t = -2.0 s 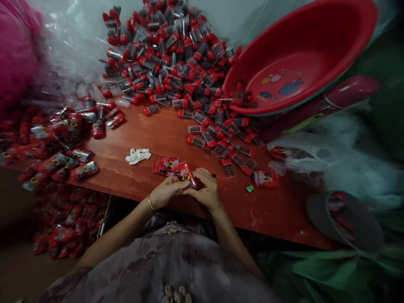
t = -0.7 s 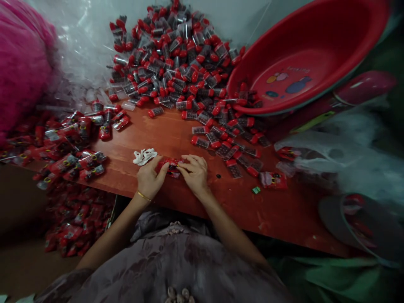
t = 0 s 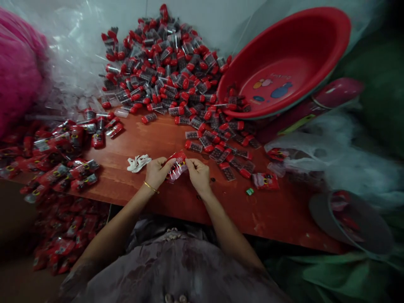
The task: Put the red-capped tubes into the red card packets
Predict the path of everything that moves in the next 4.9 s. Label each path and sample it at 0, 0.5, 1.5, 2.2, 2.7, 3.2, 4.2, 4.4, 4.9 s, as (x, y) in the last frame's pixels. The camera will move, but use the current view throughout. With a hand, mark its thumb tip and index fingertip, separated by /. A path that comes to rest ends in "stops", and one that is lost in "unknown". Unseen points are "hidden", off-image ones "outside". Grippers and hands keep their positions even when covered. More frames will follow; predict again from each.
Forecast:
red card packet: (177, 165) (186, 159) (192, 160) (188, 165) (191, 170) (189, 168) (177, 160) (178, 159) (175, 165)
red-capped tube: (227, 172) (227, 172) (227, 172) (214, 186) (204, 187) (202, 182) (189, 174) (187, 171) (186, 177)
left hand: (174, 159)/(167, 172) (179, 157)/(178, 152) (196, 164)/(192, 168) (191, 164)/(186, 167) (196, 171)/(193, 171) (198, 176)/(191, 175) (188, 169)/(189, 171) (181, 166)/(184, 172) (186, 164)/(186, 166)
right hand: (188, 159)/(184, 164) (195, 157)/(191, 162) (197, 164)/(192, 172) (211, 191)/(213, 181) (199, 193)/(202, 183) (198, 186)/(200, 179) (187, 179)/(187, 176) (189, 178)/(188, 175) (187, 182)/(186, 179)

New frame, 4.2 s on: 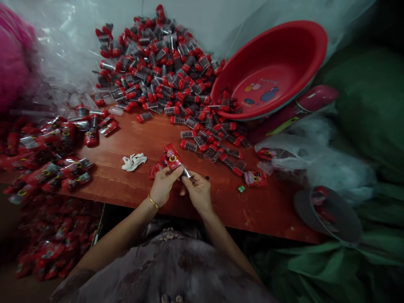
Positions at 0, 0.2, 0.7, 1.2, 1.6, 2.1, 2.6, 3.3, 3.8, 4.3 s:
red card packet: (173, 158) (174, 158) (171, 163) (170, 163) (169, 165) (144, 161) (83, 150) stops
red-capped tube: (185, 172) (183, 169) (182, 174) (180, 174) (173, 172) hidden hidden hidden hidden hidden
red card packet: hidden hidden hidden hidden hidden (165, 166) (165, 166) (166, 166) (178, 167) (185, 166)
left hand: (184, 167)/(185, 169) (177, 163)/(180, 170) (182, 161)/(182, 164) (184, 167)/(184, 167) (179, 167)/(185, 171) (148, 163)/(152, 169) (151, 166)/(151, 159) (166, 166)/(167, 162) (180, 167)/(179, 171) (187, 162)/(182, 165)
right hand: (183, 176)/(182, 174) (185, 175)/(183, 173) (183, 179)/(182, 177) (177, 179)/(178, 176) (173, 178)/(179, 181) (170, 166)/(178, 162) (187, 166)/(190, 155) (173, 172)/(169, 168) (182, 171)/(182, 183) (199, 169)/(200, 171)

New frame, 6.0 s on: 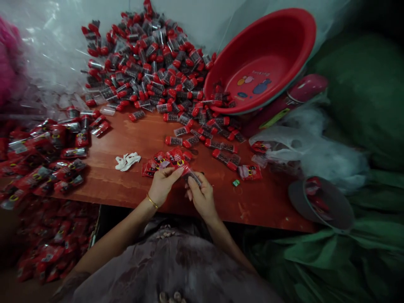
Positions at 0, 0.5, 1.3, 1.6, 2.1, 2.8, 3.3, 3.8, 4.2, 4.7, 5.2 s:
red card packet: (179, 161) (176, 161) (170, 162) (171, 163) (174, 164) (172, 165) (172, 160) (168, 155) (169, 159) stops
red-capped tube: (193, 176) (187, 180) (192, 178) (190, 181) (187, 180) (185, 177) (186, 173) (184, 169) (186, 171) (184, 173) (180, 172)
right hand: (190, 177)/(187, 177) (191, 176)/(185, 178) (201, 182)/(192, 174) (195, 190)/(190, 175) (191, 188)/(187, 174) (187, 184)/(188, 170) (186, 178)/(189, 163) (185, 175)/(183, 169) (186, 177)/(182, 175) (182, 178)/(179, 175) (180, 176)/(176, 175)

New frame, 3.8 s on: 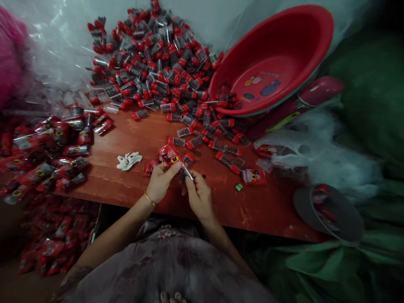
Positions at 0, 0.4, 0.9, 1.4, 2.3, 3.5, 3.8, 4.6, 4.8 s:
red card packet: (170, 157) (171, 161) (169, 161) (169, 163) (156, 165) (73, 146) stops
red-capped tube: (186, 172) (188, 174) (185, 175) (182, 174) (169, 177) hidden hidden hidden hidden
red card packet: hidden hidden hidden hidden hidden (160, 167) (163, 162) (171, 158) (170, 159)
red-capped tube: (189, 158) (189, 158) (189, 158) (189, 158) (189, 158) (189, 158) (189, 158) (189, 158) (196, 163)
left hand: (182, 163)/(182, 166) (186, 165)/(188, 170) (187, 166)/(190, 168) (187, 169)/(192, 170) (168, 166)/(180, 168) (155, 167)/(156, 162) (164, 158)/(163, 158) (172, 157)/(168, 161) (173, 154)/(166, 160)
right hand: (186, 178)/(185, 171) (187, 180)/(184, 177) (184, 180)/(181, 177) (181, 179)/(177, 177) (167, 182)/(169, 181) (167, 163)/(163, 161) (170, 163)/(165, 160) (182, 158)/(180, 164) (188, 162)/(200, 165)

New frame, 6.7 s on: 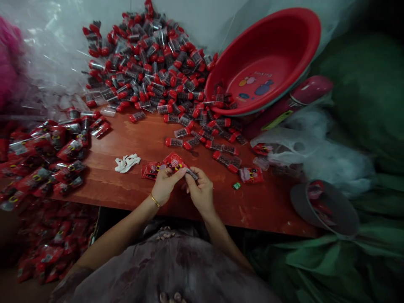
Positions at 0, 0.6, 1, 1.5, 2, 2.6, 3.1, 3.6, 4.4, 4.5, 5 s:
red card packet: (176, 163) (167, 165) (83, 146) (78, 157) stops
red-capped tube: (191, 174) (174, 170) hidden hidden hidden hidden hidden hidden hidden hidden hidden
red card packet: hidden hidden (155, 170) (155, 170) (156, 170) (164, 165) (175, 160) (177, 161) (182, 164) stops
red card packet: hidden hidden hidden hidden hidden hidden (161, 169) (170, 161) (166, 160) (169, 161) (170, 165)
red-capped tube: (220, 157) (220, 157) (222, 155) (191, 156) (191, 156) (191, 156) (191, 156) (191, 156) (199, 162) (196, 172) (191, 181)
left hand: (186, 169)/(184, 173) (181, 171)/(179, 176) (86, 147)/(99, 146) (149, 170)/(150, 165) (158, 168)/(155, 163) (167, 165)/(159, 177) (163, 154)/(159, 145) (173, 161)/(174, 163) (169, 156)/(167, 164) (171, 157)/(169, 164) (173, 158)/(173, 165)
right hand: (186, 175)/(186, 173) (177, 171)/(183, 175) (217, 156)/(227, 153) (160, 170)/(158, 163) (164, 168)/(161, 167) (172, 163)/(173, 175) (186, 157)/(185, 168) (177, 161)/(173, 168) (192, 167)/(196, 159) (190, 177)/(192, 167) (185, 187)/(187, 177)

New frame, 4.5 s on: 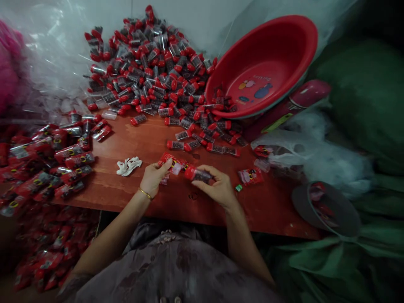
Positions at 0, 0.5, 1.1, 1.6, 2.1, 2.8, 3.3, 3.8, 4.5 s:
red card packet: (172, 163) (172, 168) (180, 171) (175, 167) (169, 160) (175, 161) (178, 168) (168, 170) (167, 173)
red-capped tube: (198, 174) (194, 184) (193, 185) (192, 179) (188, 173) (187, 175) (185, 179) (177, 180) (173, 183)
left hand: (174, 160)/(172, 166) (176, 161)/(176, 168) (180, 167)/(180, 169) (188, 176)/(184, 177) (187, 172)/(185, 172) (187, 168)/(190, 175) (188, 176)/(189, 178) (179, 179)/(173, 190) (176, 185)/(172, 191)
right hand: (192, 180)/(195, 170) (188, 190)/(190, 180) (186, 193)/(188, 184) (184, 182)/(188, 174) (188, 179)/(188, 176) (184, 181)/(186, 180) (177, 185)/(190, 179) (168, 187)/(176, 186) (164, 192)/(177, 192)

